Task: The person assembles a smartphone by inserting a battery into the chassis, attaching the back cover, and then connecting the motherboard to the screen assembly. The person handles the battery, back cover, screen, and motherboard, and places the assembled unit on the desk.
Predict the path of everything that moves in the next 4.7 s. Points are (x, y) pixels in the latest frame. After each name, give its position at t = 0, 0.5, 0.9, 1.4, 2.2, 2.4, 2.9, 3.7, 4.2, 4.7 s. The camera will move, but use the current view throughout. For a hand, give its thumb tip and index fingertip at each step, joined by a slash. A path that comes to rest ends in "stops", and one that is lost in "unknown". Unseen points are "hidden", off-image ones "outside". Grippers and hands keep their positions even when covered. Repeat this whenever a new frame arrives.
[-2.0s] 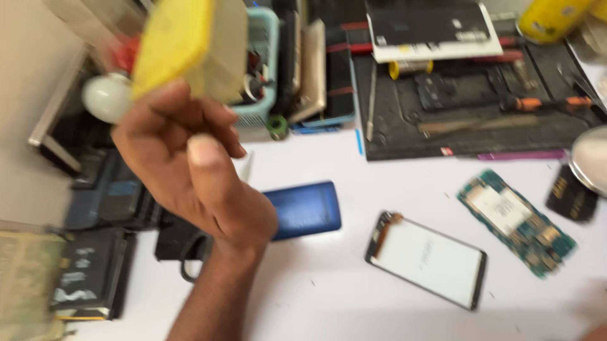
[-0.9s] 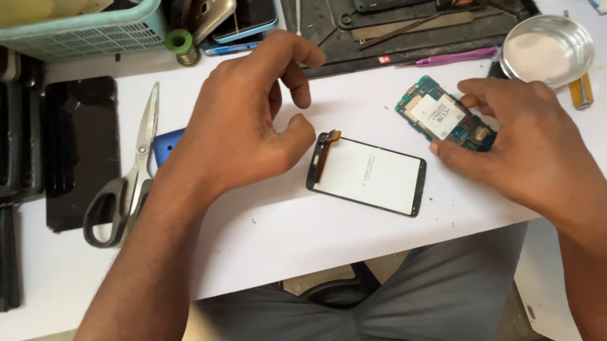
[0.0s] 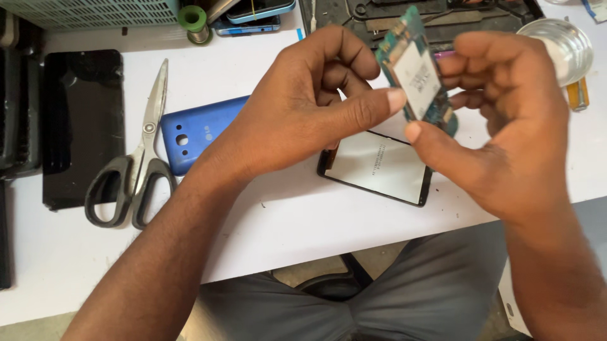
green phone motherboard: (418, 78) (396, 89) (397, 95) (409, 87) (466, 102) (436, 113) (440, 123) (423, 98) (427, 111) (442, 152)
left hand: (394, 102)/(373, 80) (367, 75)/(352, 85) (374, 81)/(357, 90) (384, 100)/(370, 96) (389, 164)/(387, 68) (384, 155)/(384, 54) (396, 162)/(376, 76) (377, 100)/(366, 107) (381, 111)/(370, 121) (324, 135)/(323, 103)
right hand: (411, 132)/(466, 50) (432, 105)/(455, 61) (451, 115)/(447, 86) (448, 114)/(443, 97) (571, 63)/(553, 34) (514, 123)/(540, 48) (476, 141)/(474, 102) (429, 158)/(495, 72) (424, 163)/(480, 85) (453, 194)/(494, 119)

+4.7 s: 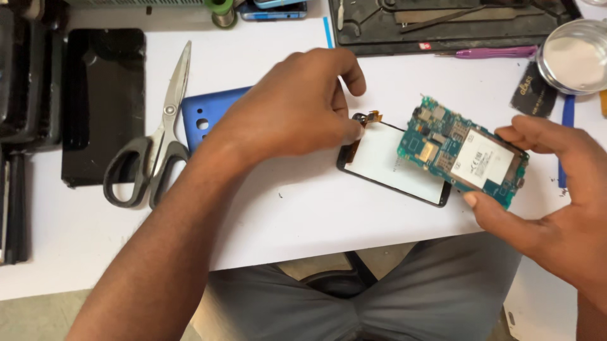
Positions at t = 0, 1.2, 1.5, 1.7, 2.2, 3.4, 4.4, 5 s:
green phone motherboard: (463, 153) (416, 164) (412, 162) (412, 163) (422, 172) (418, 99) (438, 164) (422, 178)
phone screen assembly: (389, 161) (388, 153) (388, 153) (387, 153) (358, 148) (368, 168) (368, 153) (389, 135)
left hand: (348, 128)/(348, 95) (343, 130)/(347, 113) (342, 131)/(347, 113) (341, 130)/(347, 112) (348, 126)/(352, 105) (406, 116)/(414, 74) (347, 132)/(355, 100) (344, 128)/(349, 112)
right hand: (475, 196)/(527, 120) (433, 201)/(462, 142) (429, 197)/(456, 138) (429, 197)/(455, 137) (440, 213)/(471, 147) (410, 180)/(467, 104) (449, 208)/(501, 126) (441, 218)/(468, 140)

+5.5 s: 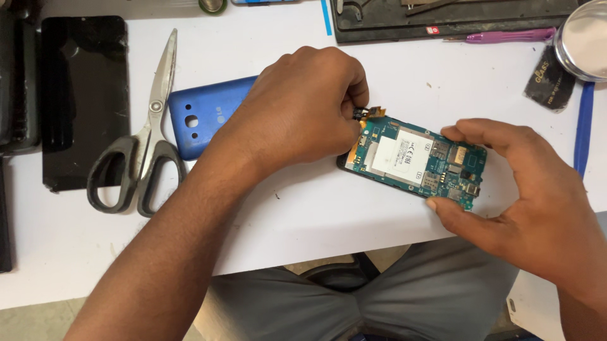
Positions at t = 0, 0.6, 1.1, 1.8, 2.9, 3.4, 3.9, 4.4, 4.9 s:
green phone motherboard: (419, 162) (414, 158) (416, 156) (417, 154) (581, 166) (569, 148) (563, 166) (564, 154) (561, 119)
phone screen assembly: (353, 154) (348, 157) (352, 159) (355, 159) (413, 153) stops
left hand: (340, 119)/(351, 110) (333, 121)/(352, 112) (340, 133)/(354, 111) (340, 125)/(357, 109) (341, 119)/(359, 106) (333, 130)/(354, 113) (332, 131)/(353, 113) (332, 132)/(354, 114) (340, 179)/(358, 114)
right hand: (436, 202)/(469, 125) (436, 199)/(461, 124) (438, 194)/(467, 117) (439, 192)/(468, 115) outside/(532, 157) outside/(535, 149) outside/(527, 151) outside/(536, 133) (606, 173)/(544, 117)

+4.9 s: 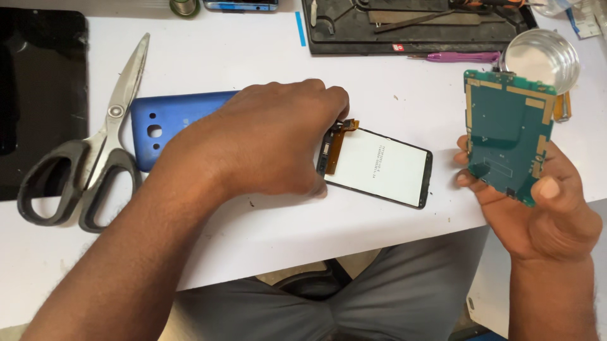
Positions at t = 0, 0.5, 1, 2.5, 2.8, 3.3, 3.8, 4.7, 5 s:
green phone motherboard: (506, 135) (520, 132) (516, 132) (501, 143) (509, 137) (524, 131) (527, 134) (556, 119) (550, 121)
phone screen assembly: (377, 165) (400, 145) (415, 145) (380, 163) stops
black plastic phone midframe: outside outside outside outside outside outside outside (392, 95) (385, 62)
left hand: (310, 189)/(328, 125) (360, 180)/(370, 96) (386, 193)/(398, 99) (351, 113)/(350, 68) (375, 15)/outside outside outside (357, 139)/(355, 116) (348, 94)/(351, 72)
right hand: (544, 184)/(493, 133) (556, 180)/(497, 133) (553, 179)/(496, 135) (540, 183)/(498, 133) (553, 176)/(505, 130) (566, 171)/(513, 128) (568, 177)/(515, 137) (588, 172)/(526, 125) (581, 174)/(525, 128)

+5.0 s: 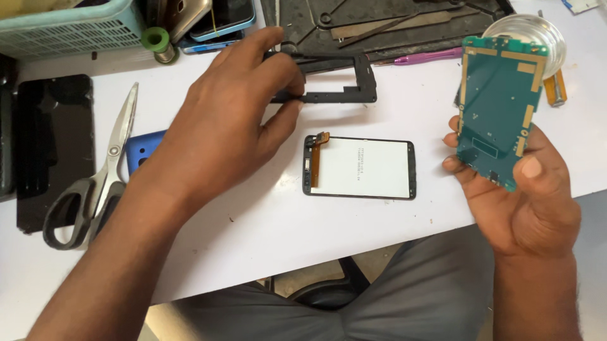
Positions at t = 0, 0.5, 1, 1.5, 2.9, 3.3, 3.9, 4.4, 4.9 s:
green phone motherboard: (499, 111) (485, 113) (412, 145) (399, 163) (384, 167) (378, 170) (369, 169) (368, 168) (361, 168)
phone screen assembly: (359, 167) (359, 167) (359, 167) (359, 167) (331, 164) (324, 164) (323, 166) (322, 160) (321, 158)
black plastic phone midframe: (318, 79) (316, 80) (307, 89) (306, 89) (292, 86) stops
left hand: (291, 111)/(288, 92) (296, 112)/(295, 89) (293, 121)/(290, 78) (287, 117)/(289, 65) (302, 162)/(304, 114) (305, 162)/(305, 121) (307, 155)/(305, 119) (300, 166)/(307, 117) (289, 169)/(306, 112)
right hand: (528, 162)/(483, 119) (518, 162)/(485, 129) (434, 194)/(468, 131) (416, 202)/(446, 139) (406, 203)/(423, 136) (403, 206)/(416, 137) (394, 202)/(403, 136) (394, 200)/(399, 132) (386, 202)/(389, 135)

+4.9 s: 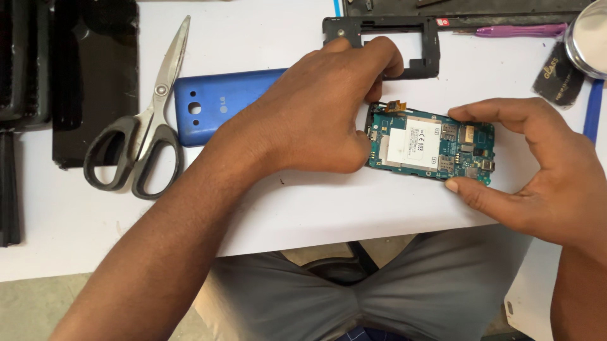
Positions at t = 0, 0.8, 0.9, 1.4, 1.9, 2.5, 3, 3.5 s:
green phone motherboard: (431, 147) (425, 143) (424, 142) (418, 149) (444, 134) hidden hidden hidden
phone screen assembly: (370, 133) (373, 159) (373, 159) (368, 167) (443, 140) (548, 76) (557, 72) (548, 86)
left hand: (355, 138)/(388, 75) (361, 140)/(389, 70) (363, 139)/(389, 71) (382, 141)/(381, 75) (363, 110)/(371, 70) (377, 106)/(404, 49) (376, 115)/(405, 51) (382, 113)/(405, 50)
right hand: (453, 186)/(474, 113) (439, 181)/(453, 116) (438, 180)/(451, 117) (425, 197)/(435, 128) (450, 172)/(460, 111) (606, 93)/(520, 77) outside/(514, 80) outside/(515, 80)

